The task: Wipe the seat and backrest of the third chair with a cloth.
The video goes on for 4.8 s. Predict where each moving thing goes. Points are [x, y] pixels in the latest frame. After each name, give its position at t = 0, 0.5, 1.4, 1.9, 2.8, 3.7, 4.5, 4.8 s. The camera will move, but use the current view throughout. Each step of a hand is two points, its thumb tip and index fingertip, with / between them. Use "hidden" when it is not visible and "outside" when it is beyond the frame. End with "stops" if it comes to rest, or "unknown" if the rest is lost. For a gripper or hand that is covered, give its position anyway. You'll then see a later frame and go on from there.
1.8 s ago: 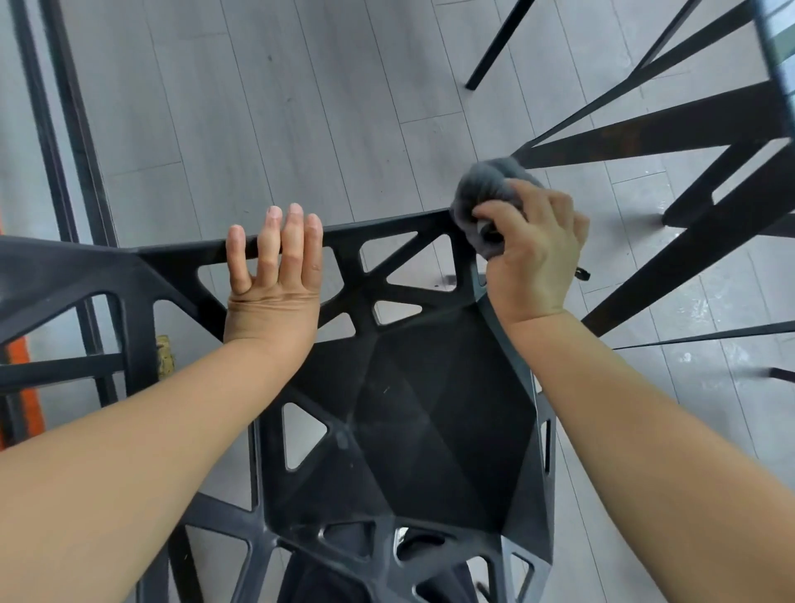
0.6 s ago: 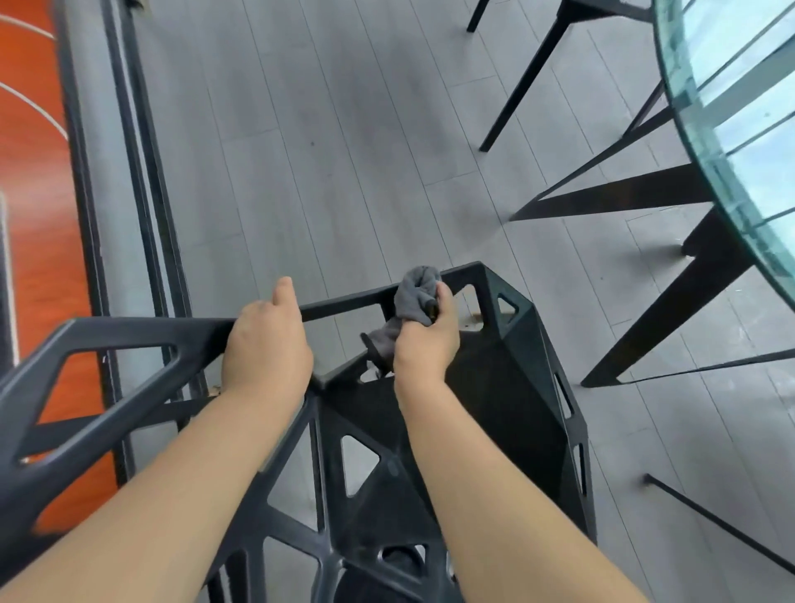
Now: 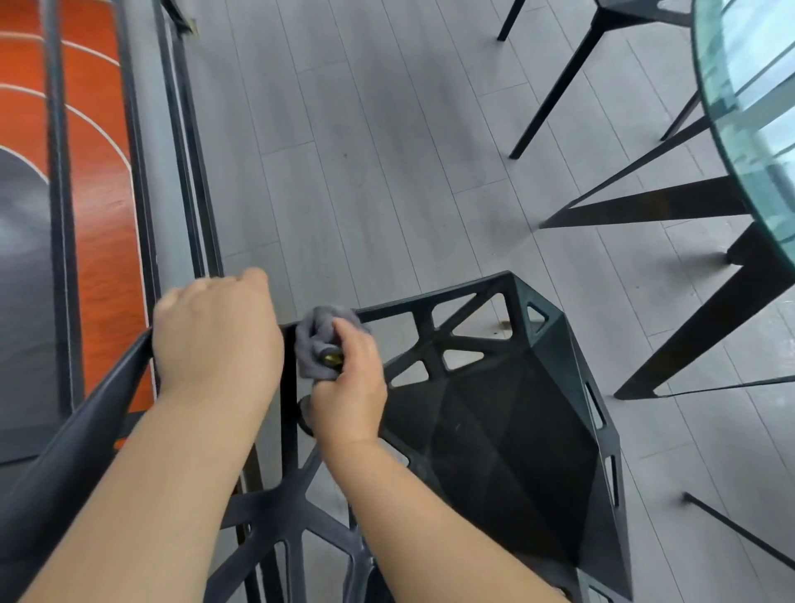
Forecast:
gray and yellow cleaning cloth: [323, 348] [303, 354] [336, 323] [493, 279] [385, 419] [347, 376] [447, 348] [537, 318]
left hand: [231, 316]/[247, 283] [217, 306]/[246, 263] [232, 322]/[247, 309] [294, 327]/[295, 334] [284, 339]/[288, 347] [283, 332]/[284, 340] [284, 328]/[285, 341] [280, 341]/[286, 346]
right hand: [330, 377]/[322, 326] [323, 370]/[303, 323] [354, 346]/[332, 298] [512, 283]/[493, 260] [363, 429]/[350, 402] [346, 409]/[330, 365] [463, 388]/[439, 355] [554, 348]/[536, 314]

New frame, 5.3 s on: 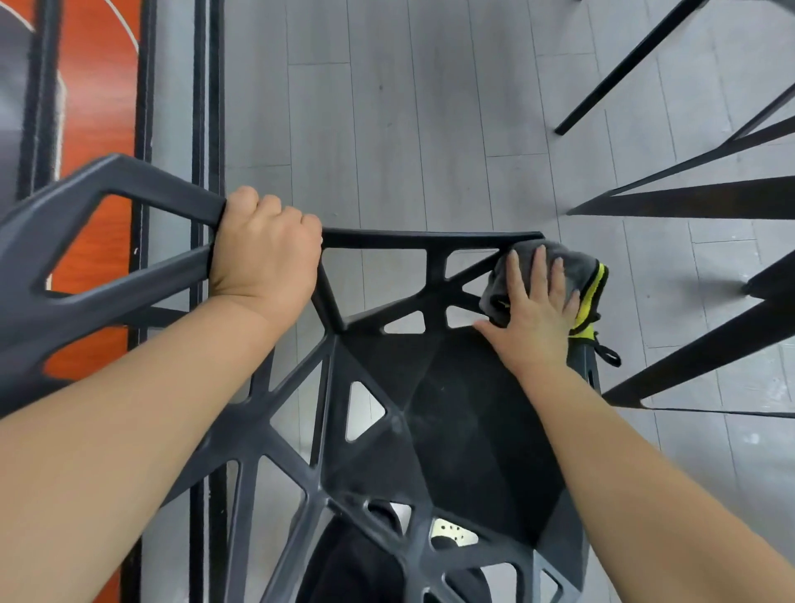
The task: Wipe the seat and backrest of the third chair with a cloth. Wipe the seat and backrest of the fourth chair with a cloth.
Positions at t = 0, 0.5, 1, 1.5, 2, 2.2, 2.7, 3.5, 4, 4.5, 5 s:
gray and yellow cleaning cloth: [547, 283] [530, 315] [434, 405] [465, 436] [463, 346] [451, 378] [491, 487] [594, 369] [597, 557] outside outside
left hand: [278, 246]/[280, 254] [295, 222]/[287, 238] [343, 308]/[356, 259] [427, 417]/[418, 424] [399, 492]/[393, 460] [353, 500]/[340, 471] [380, 504]/[387, 470] [413, 536]/[430, 513] [446, 545]/[466, 527] outside outside
right hand: [480, 319]/[511, 256] [500, 328]/[508, 298] [430, 419]/[422, 373] [488, 425]/[484, 405] [471, 361]/[470, 323] [431, 412]/[418, 384] [484, 557]/[472, 544] [606, 401]/[571, 368] [618, 602]/[585, 546] outside outside

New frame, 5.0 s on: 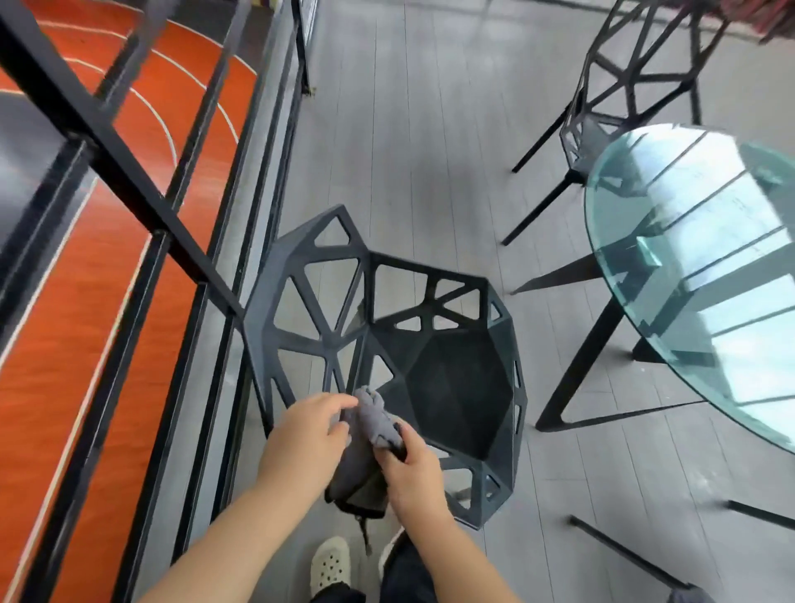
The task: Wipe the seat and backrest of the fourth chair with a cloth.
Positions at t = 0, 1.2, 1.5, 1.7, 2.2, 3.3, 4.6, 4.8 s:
gray and yellow cleaning cloth: [366, 450] outside outside outside outside outside outside outside
left hand: [339, 414]/[357, 389] outside outside outside outside outside outside outside
right hand: [374, 450]/[363, 429] outside outside outside outside outside outside outside

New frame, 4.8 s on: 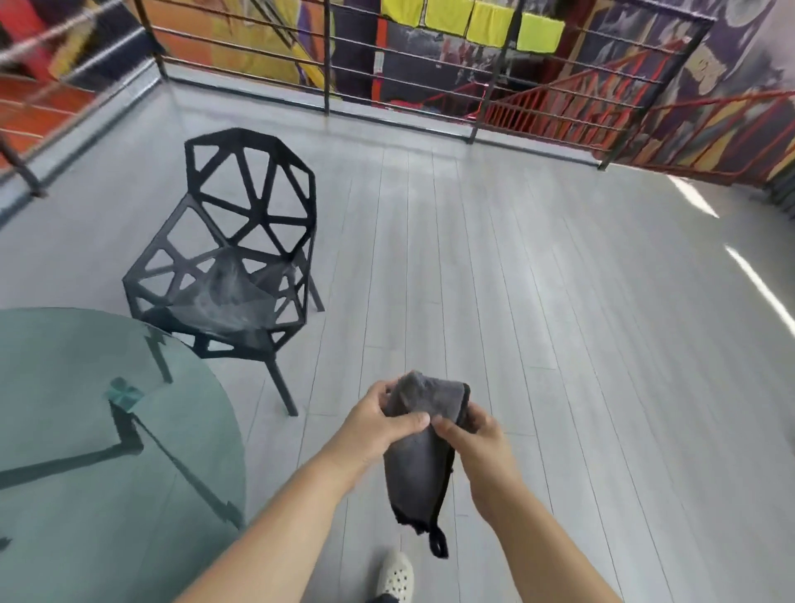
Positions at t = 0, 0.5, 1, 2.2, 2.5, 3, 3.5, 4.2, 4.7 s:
gray and yellow cleaning cloth: [422, 448] [350, 272] [291, 210] [228, 253] [223, 257] [222, 278] [226, 298] [240, 291] [250, 275]
left hand: [432, 421]/[416, 389] [354, 274]/[332, 276] [276, 209]/[275, 212] [208, 316]/[174, 307] stops
right hand: [431, 421]/[432, 414] [357, 259]/[357, 258] [292, 210]/[295, 212] [234, 250]/[219, 243] [229, 269]/[221, 251] [240, 278]/[221, 271] [235, 304]/[225, 295] [252, 294]/[240, 285] [266, 276]/[251, 271]

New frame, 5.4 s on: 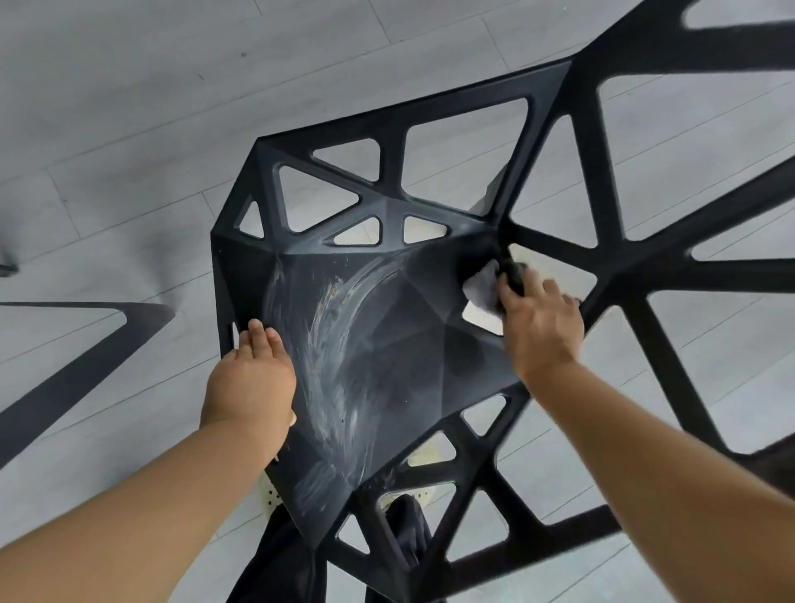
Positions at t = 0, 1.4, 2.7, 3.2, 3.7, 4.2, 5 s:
gray and yellow cleaning cloth: [493, 283] [432, 292] [339, 268] [398, 257] [323, 393] [312, 360] [480, 420]
left hand: [292, 402]/[273, 317] [302, 399]/[278, 315] [300, 396]/[272, 313] [299, 394]/[270, 312] [299, 396]/[270, 312] [294, 404]/[262, 320] [359, 484]/[299, 398]
right hand: [513, 315]/[505, 275] [445, 312]/[443, 275] [346, 297]/[351, 258] [406, 284]/[408, 242] [330, 408]/[333, 379] [322, 388]/[319, 353] [477, 442]/[482, 398]

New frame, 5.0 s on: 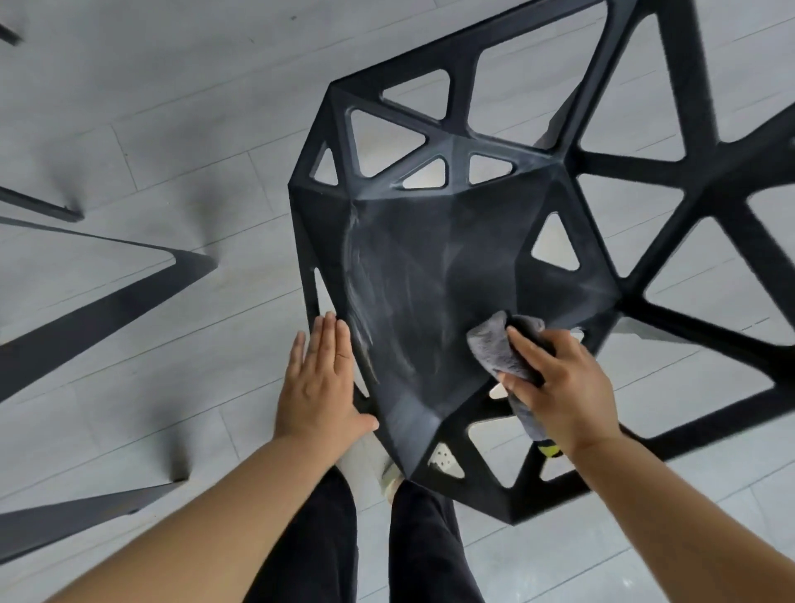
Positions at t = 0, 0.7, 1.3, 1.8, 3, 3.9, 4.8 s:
gray and yellow cleaning cloth: [512, 358] [445, 317] [391, 249] [384, 249] [340, 176] [504, 434] [507, 308]
left hand: [388, 408]/[336, 313] [384, 376]/[367, 308] [337, 306]/[326, 264] [335, 293]/[324, 247] [328, 321]/[321, 275] [404, 320]/[389, 270] [440, 326]/[406, 254]
right hand: [508, 380]/[515, 336] [450, 345]/[470, 304] [395, 262]/[384, 224] [389, 263]/[391, 228] [346, 175]/[345, 138] [509, 428]/[480, 394] [519, 320]/[507, 286]

